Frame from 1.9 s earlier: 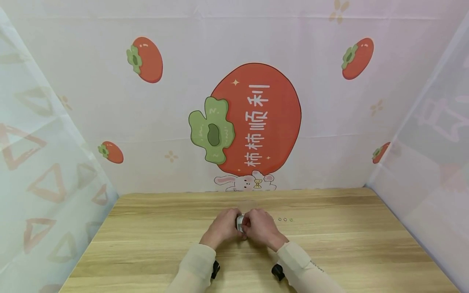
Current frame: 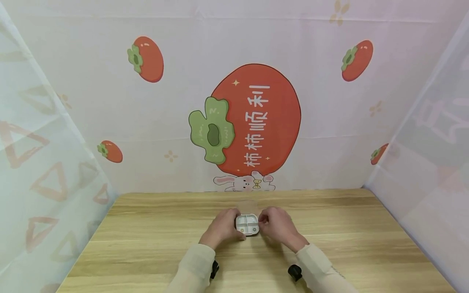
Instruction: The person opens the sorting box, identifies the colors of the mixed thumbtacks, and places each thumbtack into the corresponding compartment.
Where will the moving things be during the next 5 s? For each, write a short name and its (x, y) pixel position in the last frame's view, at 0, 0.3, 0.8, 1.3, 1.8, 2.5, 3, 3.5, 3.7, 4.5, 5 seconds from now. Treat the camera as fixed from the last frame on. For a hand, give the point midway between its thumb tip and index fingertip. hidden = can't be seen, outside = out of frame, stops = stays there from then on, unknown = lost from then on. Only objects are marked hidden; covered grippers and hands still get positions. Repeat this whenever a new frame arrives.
copper thumbtack: hidden hidden hidden hidden hidden (274, 222) (266, 219) (255, 217) (250, 217) hidden hidden
right hand: (257, 225) (264, 223) (271, 224) (272, 227) (272, 229) (271, 225) (264, 221) (253, 220) (248, 220) (242, 220) (242, 221)

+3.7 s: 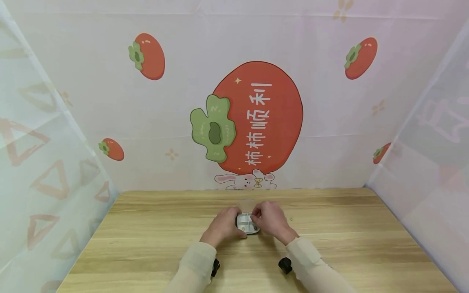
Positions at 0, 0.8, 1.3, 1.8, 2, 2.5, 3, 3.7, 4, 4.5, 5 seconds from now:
right hand: (249, 219) (243, 219) (243, 220) (243, 220) (243, 220) (251, 222) (266, 219) (287, 219) stops

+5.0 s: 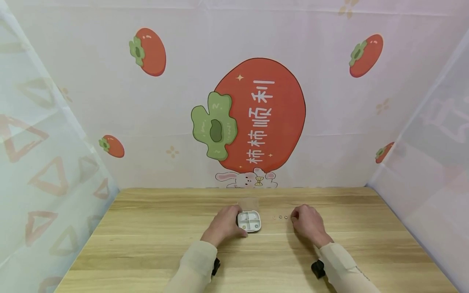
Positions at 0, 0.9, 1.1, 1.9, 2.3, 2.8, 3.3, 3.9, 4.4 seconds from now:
gold thumbtack: (292, 217) (283, 215) (278, 215) (252, 219) (248, 222) (247, 224) stops
right hand: (290, 220) (282, 216) (277, 217) (250, 223) (245, 226) (245, 227) (245, 227) (246, 224) (260, 220)

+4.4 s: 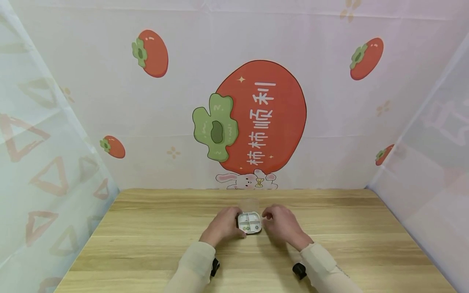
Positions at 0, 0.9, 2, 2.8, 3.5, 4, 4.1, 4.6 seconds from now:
dark copper thumbtack: (286, 219) (286, 219) (285, 218) (276, 214) (258, 214) (249, 216) stops
right hand: (261, 221) (287, 218) (284, 220) (274, 216) (254, 217) (247, 219) stops

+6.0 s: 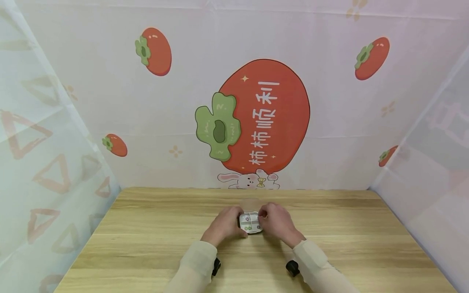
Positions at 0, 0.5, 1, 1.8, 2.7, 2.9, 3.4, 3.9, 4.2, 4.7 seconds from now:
silver thumbtack: (282, 219) (282, 219) (282, 219) (283, 219) (282, 215) (280, 213) (272, 214) (261, 219) (259, 222) (258, 222)
right hand: (256, 219) (273, 218) (284, 220) (281, 221) (281, 217) (279, 215) (271, 217) (259, 222) (256, 225) (256, 225)

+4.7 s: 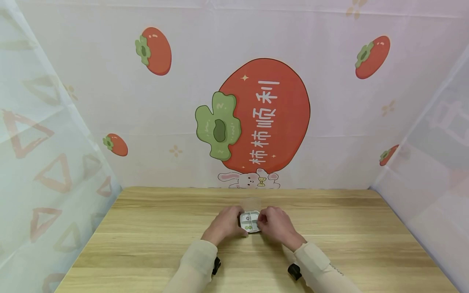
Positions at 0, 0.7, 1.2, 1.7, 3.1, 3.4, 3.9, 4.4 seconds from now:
right hand: (256, 225) (256, 225) (255, 225) (256, 224) (276, 219) stops

